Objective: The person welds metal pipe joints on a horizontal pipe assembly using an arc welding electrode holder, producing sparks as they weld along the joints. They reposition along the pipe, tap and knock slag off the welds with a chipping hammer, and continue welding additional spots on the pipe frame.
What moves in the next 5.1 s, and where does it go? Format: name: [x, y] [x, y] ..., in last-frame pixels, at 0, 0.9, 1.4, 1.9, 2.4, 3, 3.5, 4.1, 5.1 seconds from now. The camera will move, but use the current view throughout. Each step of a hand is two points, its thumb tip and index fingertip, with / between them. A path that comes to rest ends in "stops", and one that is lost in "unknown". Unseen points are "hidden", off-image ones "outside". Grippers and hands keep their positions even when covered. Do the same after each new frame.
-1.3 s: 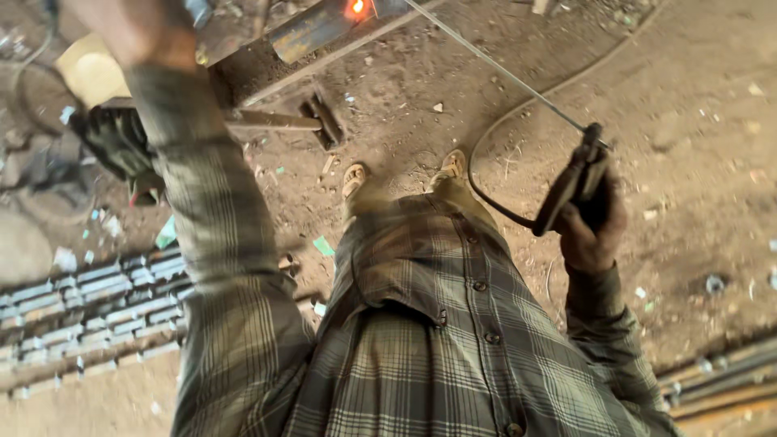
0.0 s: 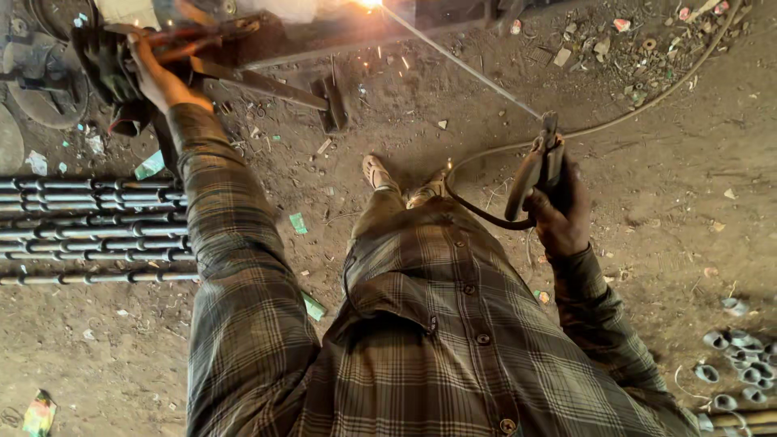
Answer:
welding electrode holder with rod and cable: [541, 168] [536, 155] [531, 147] [537, 141] [448, 204] [324, 190] [321, 189] stops
left hand: [132, 40]/[157, 35] [341, 201]/[331, 199] [341, 204]/[331, 200] [320, 188]/[311, 181] [281, 197]/[280, 196] [261, 211]/[263, 203] [255, 213]/[256, 208] stops
right hand: [533, 193]/[552, 149] [521, 179]/[548, 129] [521, 173]/[547, 123] [527, 174]/[542, 127] [434, 227]/[463, 197] [329, 214]/[333, 178] stops

